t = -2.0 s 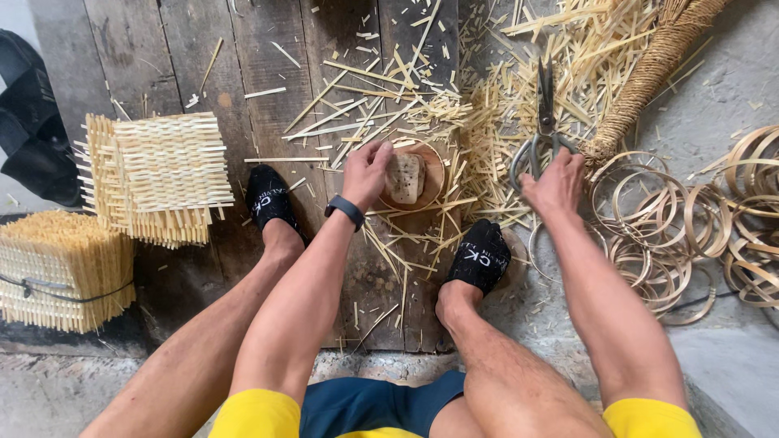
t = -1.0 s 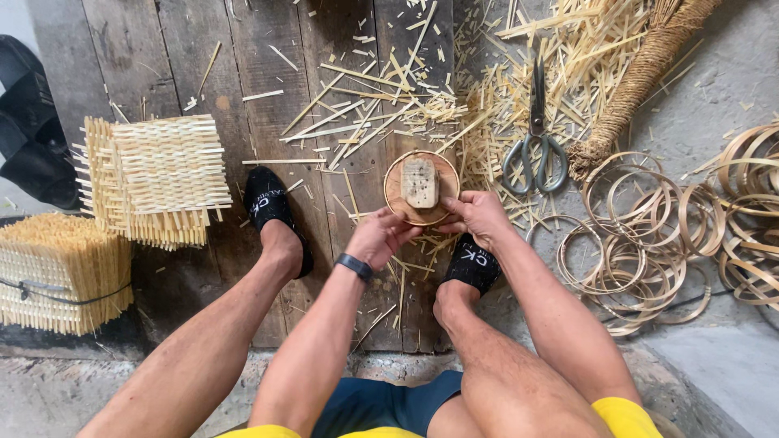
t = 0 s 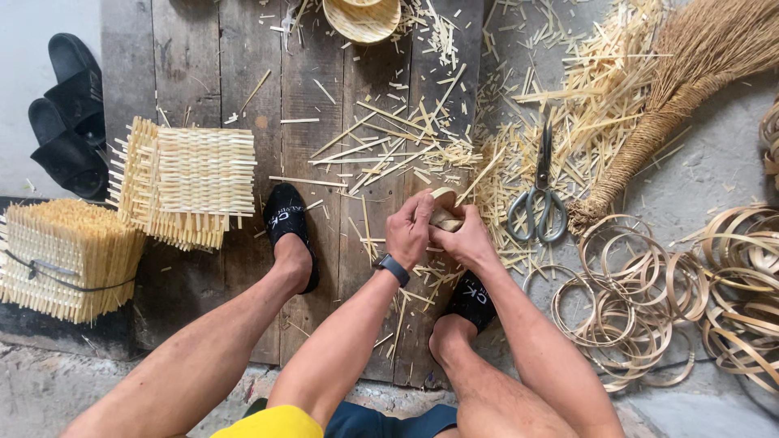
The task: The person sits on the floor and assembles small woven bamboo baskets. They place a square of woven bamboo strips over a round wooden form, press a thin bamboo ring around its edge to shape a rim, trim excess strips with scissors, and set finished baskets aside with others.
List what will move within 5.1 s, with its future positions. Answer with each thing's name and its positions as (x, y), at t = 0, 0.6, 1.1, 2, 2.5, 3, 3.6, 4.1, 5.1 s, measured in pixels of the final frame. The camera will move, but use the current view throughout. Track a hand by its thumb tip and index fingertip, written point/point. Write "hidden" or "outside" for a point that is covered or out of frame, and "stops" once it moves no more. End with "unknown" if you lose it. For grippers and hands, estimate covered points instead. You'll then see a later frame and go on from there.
round wooden form with block handle: (446, 214) (436, 217) (481, 238) (468, 254) (456, 246) (408, 209) (409, 210) hidden hidden
small round woven bamboo basket: (442, 200) (421, 199) (411, 209) (417, 132) hidden hidden hidden hidden hidden
square woven bamboo mat: (204, 172) (204, 172) (204, 172) (204, 172) (204, 172) (204, 172) (311, 139) (413, 222) (418, 219)
left hand: (428, 201)/(428, 193) (411, 171)/(415, 173) (389, 218)/(380, 213) (389, 128)/(381, 123) (444, 210)/(439, 231) (304, 174)/(256, 128) (323, 170)/(326, 181) (385, 213)/(350, 189) (402, 247)/(412, 203)
right hand: (427, 229)/(451, 212) (441, 217)/(449, 219) (508, 238)/(480, 237) (492, 255)/(465, 260) (489, 251)/(461, 238) (434, 223)/(432, 218) (471, 215)/(455, 214) (448, 212)/(450, 208) (441, 218)/(451, 204)

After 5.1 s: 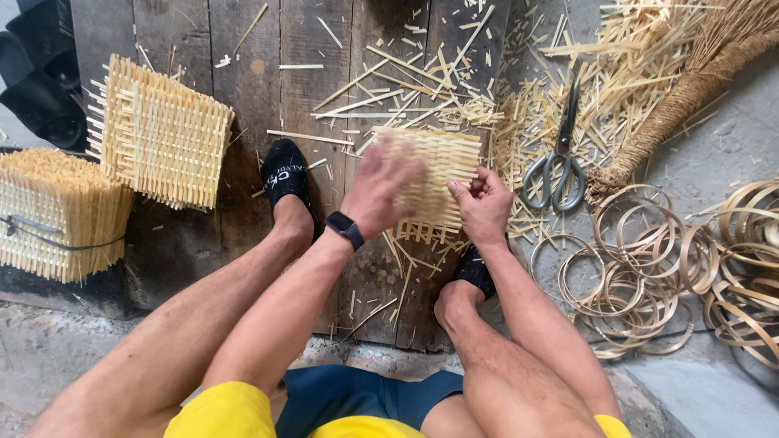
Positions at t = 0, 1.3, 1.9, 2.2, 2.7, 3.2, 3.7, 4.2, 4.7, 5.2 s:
thin bamboo ring: hidden (630, 216) (480, 320) (475, 315) (478, 223) (462, 210) (446, 184) (427, 175) (424, 171) (429, 177)
left hand: (408, 212)/(422, 165) (574, 249)/(585, 223) (472, 213)/(487, 266) (461, 197)/(445, 256) (415, 175)/(438, 191) (436, 149)/(425, 166) (400, 127)/(404, 151) (388, 161)/(388, 153) (388, 157)/(386, 150) (395, 161)/(390, 151)
right hand: (452, 182)/(464, 168) (576, 258)/(582, 248) (488, 298)/(500, 280) (474, 259)/(481, 259) (575, 216)/(528, 223) (520, 158)/(514, 196) (500, 170)/(494, 173) (462, 169)/(468, 162) (460, 167)/(465, 159) (465, 168)/(471, 162)

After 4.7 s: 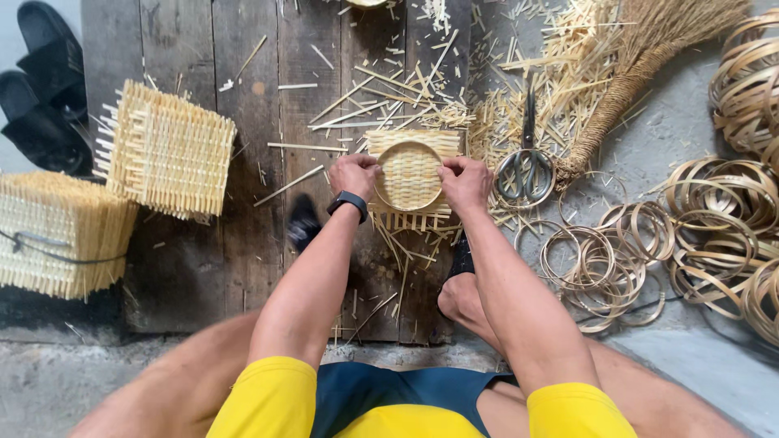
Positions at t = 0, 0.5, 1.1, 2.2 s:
thin bamboo ring: (409, 176) (414, 181) (413, 185) (417, 193)
left hand: (376, 165)/(374, 159) (383, 168)/(378, 160) (391, 156)/(389, 147) (420, 149)/(412, 154)
right hand: (441, 169)/(444, 162) (445, 169)/(450, 164) (442, 177)/(441, 189) (440, 167)/(446, 182)

